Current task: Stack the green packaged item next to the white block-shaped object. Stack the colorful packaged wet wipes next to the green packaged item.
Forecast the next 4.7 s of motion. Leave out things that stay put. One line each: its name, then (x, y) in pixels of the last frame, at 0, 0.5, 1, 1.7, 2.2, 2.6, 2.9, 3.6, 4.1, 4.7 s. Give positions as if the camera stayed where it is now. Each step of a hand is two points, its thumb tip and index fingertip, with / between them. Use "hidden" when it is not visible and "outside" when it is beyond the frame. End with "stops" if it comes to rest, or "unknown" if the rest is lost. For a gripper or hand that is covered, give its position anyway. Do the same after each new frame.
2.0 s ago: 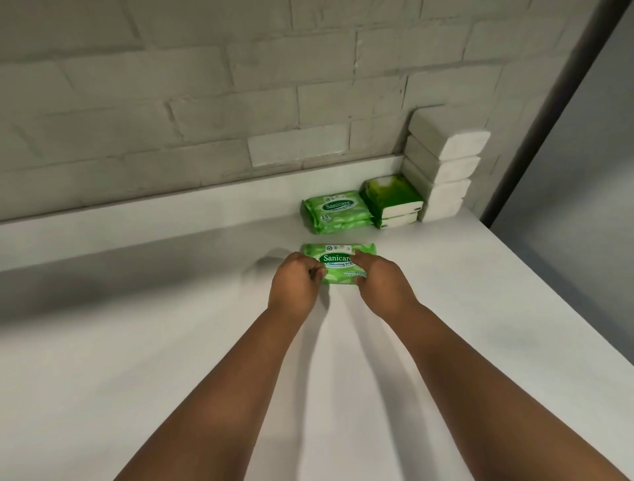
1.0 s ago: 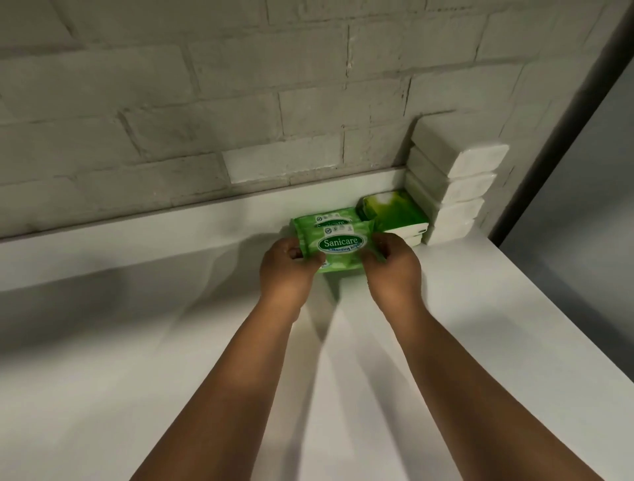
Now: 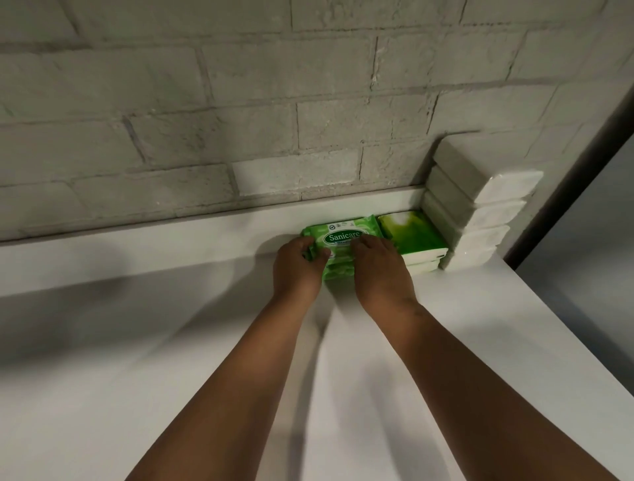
left hand: (330, 249)/(315, 240) (276, 268)/(267, 259) (106, 348)/(106, 332) outside outside outside outside outside outside outside
right hand: (367, 265)/(356, 244) (304, 298)/(316, 257) (134, 363)/(149, 308) outside outside outside outside outside outside outside

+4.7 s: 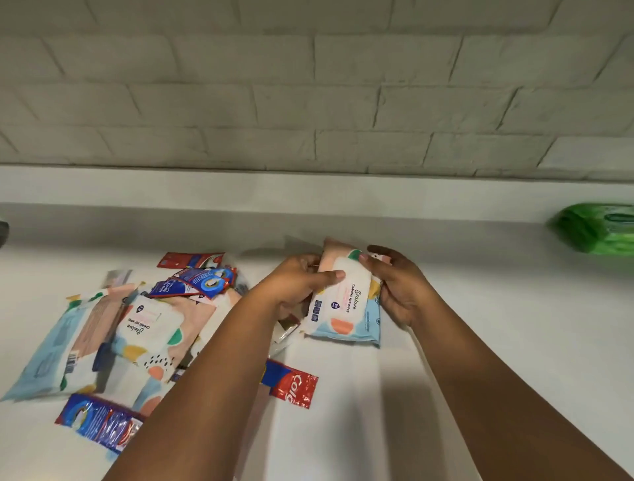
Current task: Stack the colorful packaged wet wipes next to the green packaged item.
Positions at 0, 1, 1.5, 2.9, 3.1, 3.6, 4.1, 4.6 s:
colorful patterned wet wipes pack: (346, 295) (361, 291) (367, 291) (530, 251) (527, 242) (525, 237) stops
left hand: (343, 277)/(335, 272) (348, 280)/(349, 257) (359, 302)/(348, 261) (536, 262)/(521, 243) (532, 255)/(518, 236) (525, 249)/(513, 230) (505, 268)/(492, 252) (373, 337)/(363, 315)
right hand: (357, 260)/(363, 252) (374, 283)/(381, 259) (384, 295)/(396, 266) (562, 280)/(551, 265) (555, 263)/(544, 254) (554, 258)/(544, 251) (544, 275)/(533, 268) (421, 347)/(414, 330)

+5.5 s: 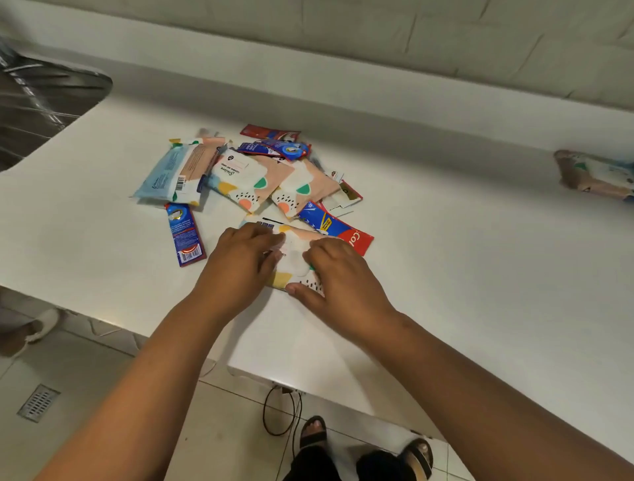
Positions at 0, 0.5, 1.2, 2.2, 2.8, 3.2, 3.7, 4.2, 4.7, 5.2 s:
colorful patterned wet wipes pack: (289, 258) (326, 300) (417, 321) (485, 318) (582, 296) (609, 262) (612, 231) outside (618, 166) (614, 169)
left hand: (275, 252)/(279, 236) (314, 291)/(320, 276) (407, 326)/(414, 294) (464, 308)/(469, 282) (582, 295)/(579, 272) (616, 266)/(565, 221) (616, 233)/(585, 225) (629, 198)/(605, 182) (592, 163)/(573, 160) (600, 160)/(585, 161)
right hand: (288, 286)/(307, 263) (328, 338)/(343, 300) (467, 327)/(459, 293) (486, 351)/(514, 305) (623, 325)/(627, 289) outside outside outside outside (630, 190)/(625, 180)

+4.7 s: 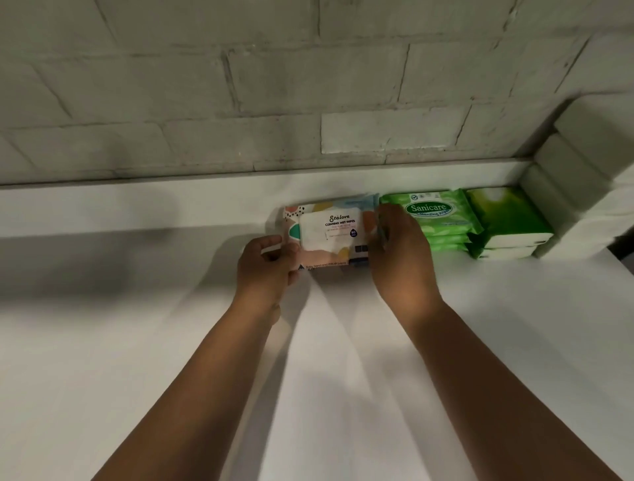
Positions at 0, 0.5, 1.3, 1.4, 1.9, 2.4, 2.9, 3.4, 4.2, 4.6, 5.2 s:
left hand: (294, 242)/(283, 239) (306, 233)/(298, 236) (200, 300)/(189, 295) (149, 326)/(141, 319) outside outside outside outside outside outside outside
right hand: (376, 232)/(374, 222) (348, 259)/(346, 244) (237, 330)/(250, 286) (191, 355)/(207, 305) outside outside outside outside outside outside outside

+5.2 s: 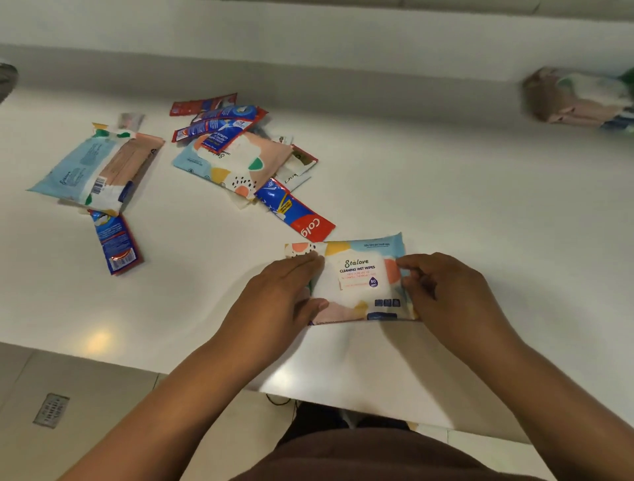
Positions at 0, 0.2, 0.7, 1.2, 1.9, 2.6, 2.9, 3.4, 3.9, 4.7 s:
colorful patterned wet wipes pack: (352, 280) (389, 275) (478, 251) (523, 212) (521, 190) (535, 130) (525, 114) (520, 117) (528, 108) (566, 95)
left hand: (321, 309)/(316, 263) (377, 296)/(374, 251) (501, 260)/(502, 219) (564, 213)/(560, 179) (549, 150)/(533, 147) (573, 78)/(583, 79) (559, 67)/(559, 67) (555, 76)/(565, 78) (562, 70)/(554, 66) (375, 123)/(359, 118)
right hand: (410, 276)/(395, 262) (456, 294)/(444, 263) (561, 278)/(565, 242) (630, 226)/(633, 194) outside outside outside (627, 82)/(615, 85) (625, 88)/(606, 87) (419, 155)/(412, 128)

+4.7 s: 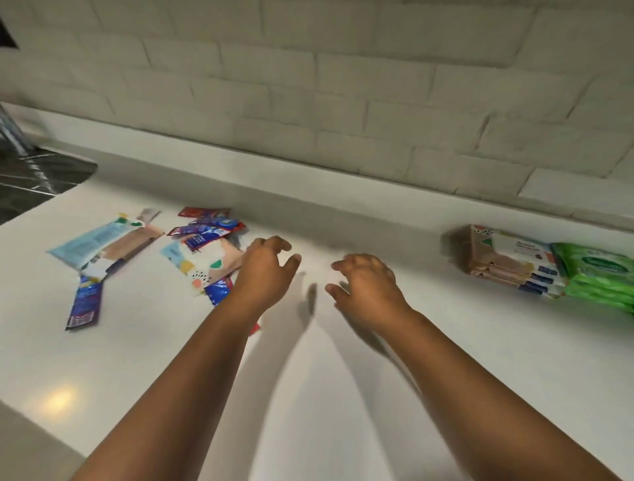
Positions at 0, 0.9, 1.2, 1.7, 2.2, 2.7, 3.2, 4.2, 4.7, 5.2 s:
colorful patterned wet wipes pack: (203, 260) (209, 272) (199, 278) (193, 280) (174, 252) (218, 278) (318, 289) (511, 266) (508, 239) (501, 246)
left hand: (297, 253)/(290, 246) (180, 261)/(172, 250) (173, 273)/(150, 252) (148, 264)/(145, 268) (120, 237)/(115, 244) (163, 253)/(152, 256) (269, 297)/(269, 284) (490, 267)/(483, 253) (499, 239)/(485, 229) (488, 235)/(474, 224)
right hand: (327, 282)/(331, 260) (194, 259)/(211, 246) (174, 269)/(189, 257) (169, 280)/(184, 270) (161, 267)/(174, 259) (207, 258)/(218, 257) (328, 289)/(336, 288) (572, 291)/(578, 290) (571, 248)/(576, 249) (569, 251)/(577, 248)

